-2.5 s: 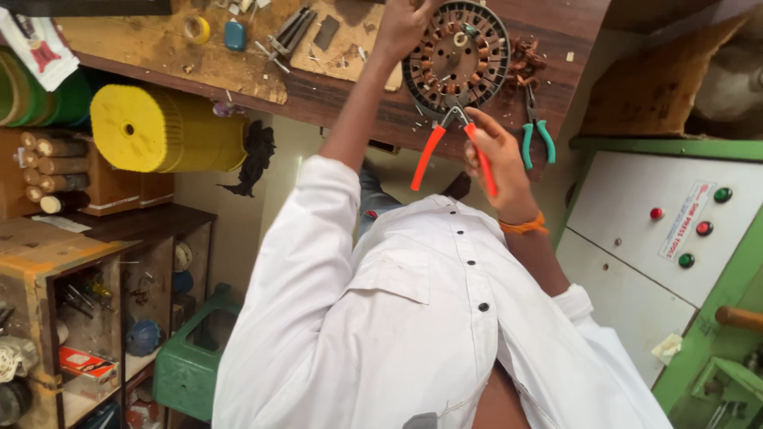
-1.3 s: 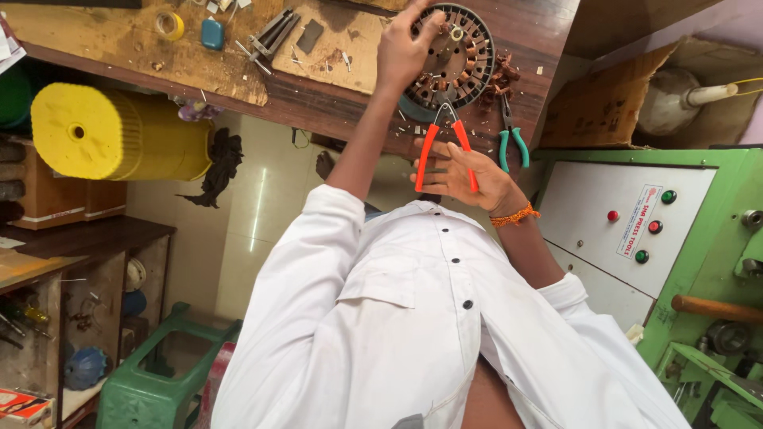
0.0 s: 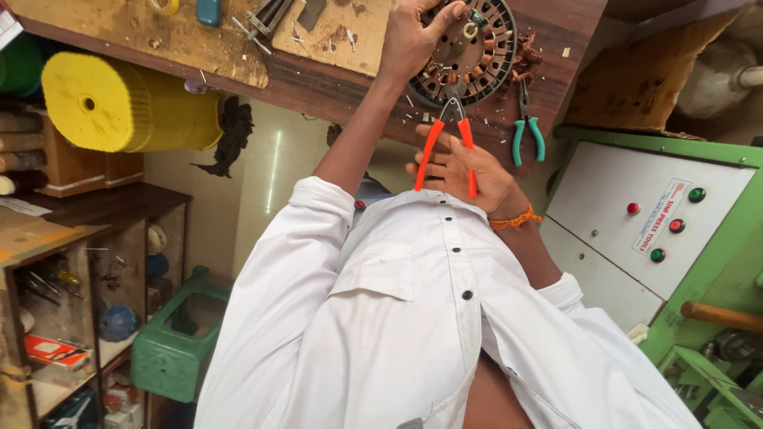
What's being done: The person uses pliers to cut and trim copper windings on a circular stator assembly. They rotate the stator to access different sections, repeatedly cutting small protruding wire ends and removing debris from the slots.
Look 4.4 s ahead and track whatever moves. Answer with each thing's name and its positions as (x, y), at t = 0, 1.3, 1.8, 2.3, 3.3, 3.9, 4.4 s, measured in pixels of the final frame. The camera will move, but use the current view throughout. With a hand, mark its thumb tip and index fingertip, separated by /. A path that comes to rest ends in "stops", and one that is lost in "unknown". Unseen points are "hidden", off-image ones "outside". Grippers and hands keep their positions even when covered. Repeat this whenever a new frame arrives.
red-handled cutting pliers: (451, 129) (476, 128) (466, 119) (464, 122) (464, 113) (479, 113) (484, 115)
round stator with copper windings: (461, 50) hidden (464, 46) (462, 49) (462, 44) (462, 44) (475, 34)
right hand: (454, 138)/(420, 132) (491, 144)/(497, 110) (484, 128)/(481, 106) (478, 128)/(484, 108) (486, 147)/(507, 97) (492, 133)/(460, 142) (496, 124)/(460, 142)

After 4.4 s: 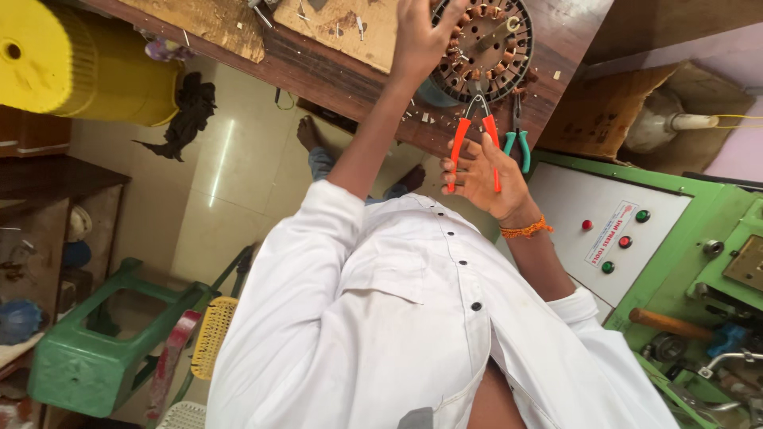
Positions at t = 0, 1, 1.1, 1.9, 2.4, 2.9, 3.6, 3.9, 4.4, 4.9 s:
red-handled cutting pliers: (477, 123) (506, 138) (497, 133) (460, 125) (453, 120) (446, 118) (453, 113) (449, 113) stops
round stator with copper windings: (480, 44) (462, 51) (462, 50) (461, 54) (462, 53) (466, 39) (466, 39) (466, 39) (461, 39) (458, 37)
left hand: (463, 4)/outside outside outside/(453, 2) outside/(447, 12) outside outside/(409, 1) (421, 153)/(408, 161) (417, 39)/(404, 7) (442, 56)/outside (438, 58)/outside
right hand: (488, 133)/(451, 147) (493, 157)/(508, 128) (498, 155)/(503, 129) (485, 136)/(481, 119) (473, 135)/(471, 110) (468, 150)/(467, 110) (463, 120)/(423, 136) (454, 123)/(422, 138) (453, 130)/(418, 136) (446, 126)/(412, 129)

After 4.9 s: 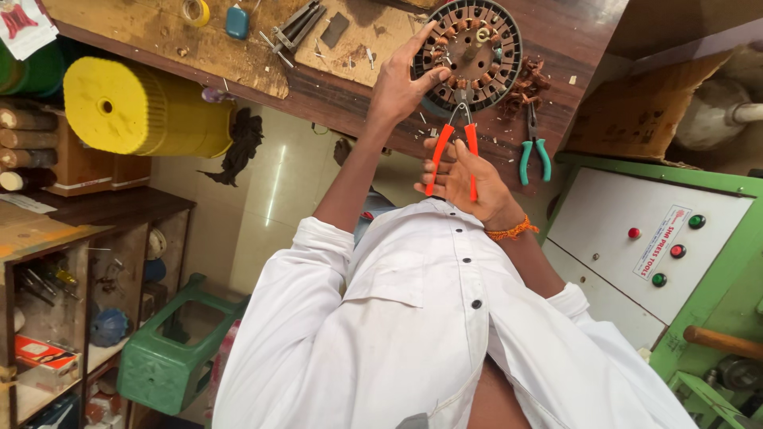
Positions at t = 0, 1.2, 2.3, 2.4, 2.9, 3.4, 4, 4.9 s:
red-handled cutting pliers: (459, 130) (496, 136) (468, 136) (469, 136) (467, 145) (458, 151) (474, 145) (473, 136)
round stator with copper windings: (466, 54) (471, 61) (471, 64) (470, 64) (467, 71) (466, 74) (470, 76) (477, 62)
left hand: (452, 75)/(430, 19) (447, 72)/(439, 13) (450, 75)/(448, 15) (448, 77)/(446, 17) (445, 87)/(444, 26) (442, 90)/(442, 29) (447, 89)/(447, 28) (427, 93)/(407, 60)
right hand: (461, 140)/(428, 145) (501, 155)/(507, 127) (484, 152)/(485, 134) (485, 151)/(486, 131) (483, 157)/(484, 129) (475, 173)/(472, 148) (494, 160)/(493, 135) (508, 147)/(487, 143)

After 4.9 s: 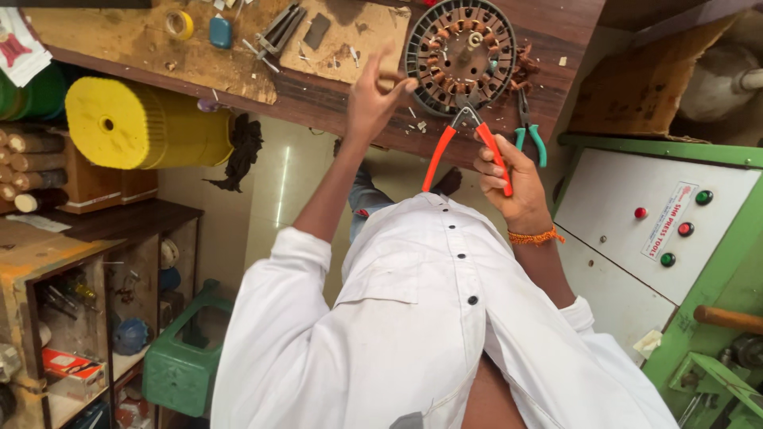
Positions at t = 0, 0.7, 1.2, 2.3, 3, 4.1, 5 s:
round stator with copper windings: (460, 55) (460, 55) (468, 37) (460, 46) (461, 44) (465, 47) (459, 47)
left hand: (417, 86)/(394, 54) (440, 184)/(436, 179) (445, 50)/outside (441, 62)/(413, 15) (440, 58)/(419, 4) (445, 56)/(438, 5) (437, 57)/(434, 9)
right hand: (501, 135)/(480, 132) (481, 134)/(442, 149) (478, 123)/(442, 141) (467, 135)/(439, 147) (470, 137)/(483, 116) (493, 127)/(492, 107) (491, 120)/(494, 96)

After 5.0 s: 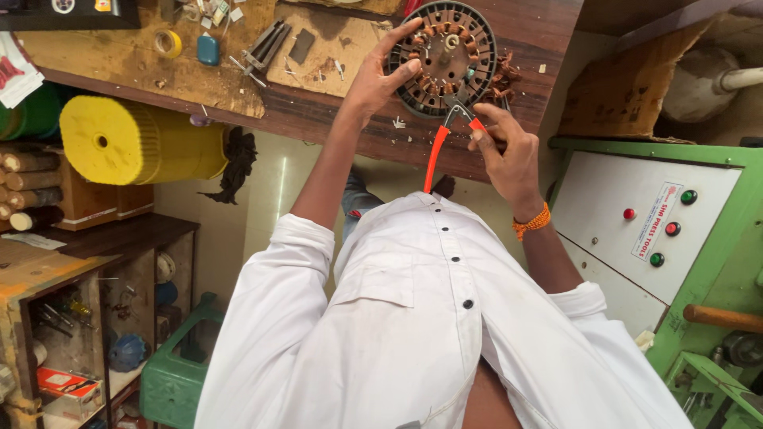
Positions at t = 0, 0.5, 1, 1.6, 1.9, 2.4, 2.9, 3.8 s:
round stator with copper windings: (441, 57) (443, 49) (443, 49) (455, 35) (453, 41) (450, 37) (436, 43) (441, 54)
left hand: (422, 67)/(417, 21) (386, 78)/(384, 67) (454, 187)/(443, 185) (425, 21)/outside (421, 30)/(411, 1) (418, 32)/outside (408, 40)/(403, 14) (413, 50)/(409, 20)
right hand: (476, 128)/(477, 104) (499, 130)/(486, 102) (473, 141)/(454, 129) (477, 125)/(439, 134) (474, 124)/(440, 148) (463, 130)/(428, 135) (462, 128)/(428, 136) (454, 143)/(439, 159)

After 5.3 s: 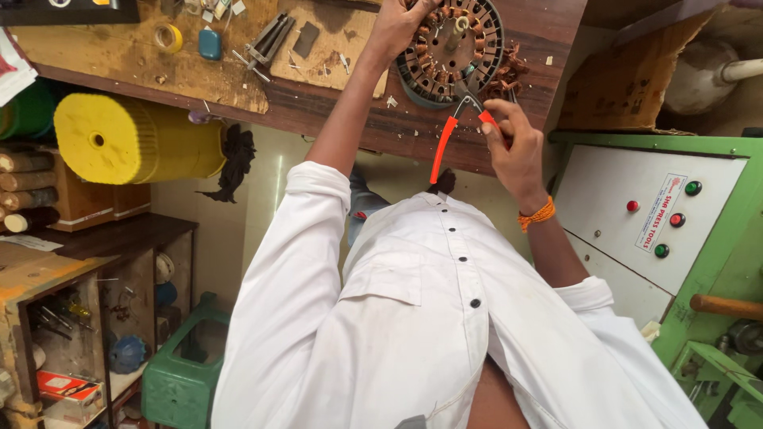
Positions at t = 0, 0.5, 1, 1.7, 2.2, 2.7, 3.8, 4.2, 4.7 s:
red-handled cutting pliers: (469, 117) (464, 121) (459, 123) (453, 101) (455, 108) (462, 114) (466, 121) (461, 120) (468, 113)
right hand: (488, 125)/(490, 106) (480, 128)/(479, 101) (477, 133)/(472, 104) (481, 110)/(469, 82) (470, 129)/(484, 93) (467, 119)/(438, 139) (470, 130)/(448, 152) (462, 131)/(447, 152) (462, 131)/(476, 118)

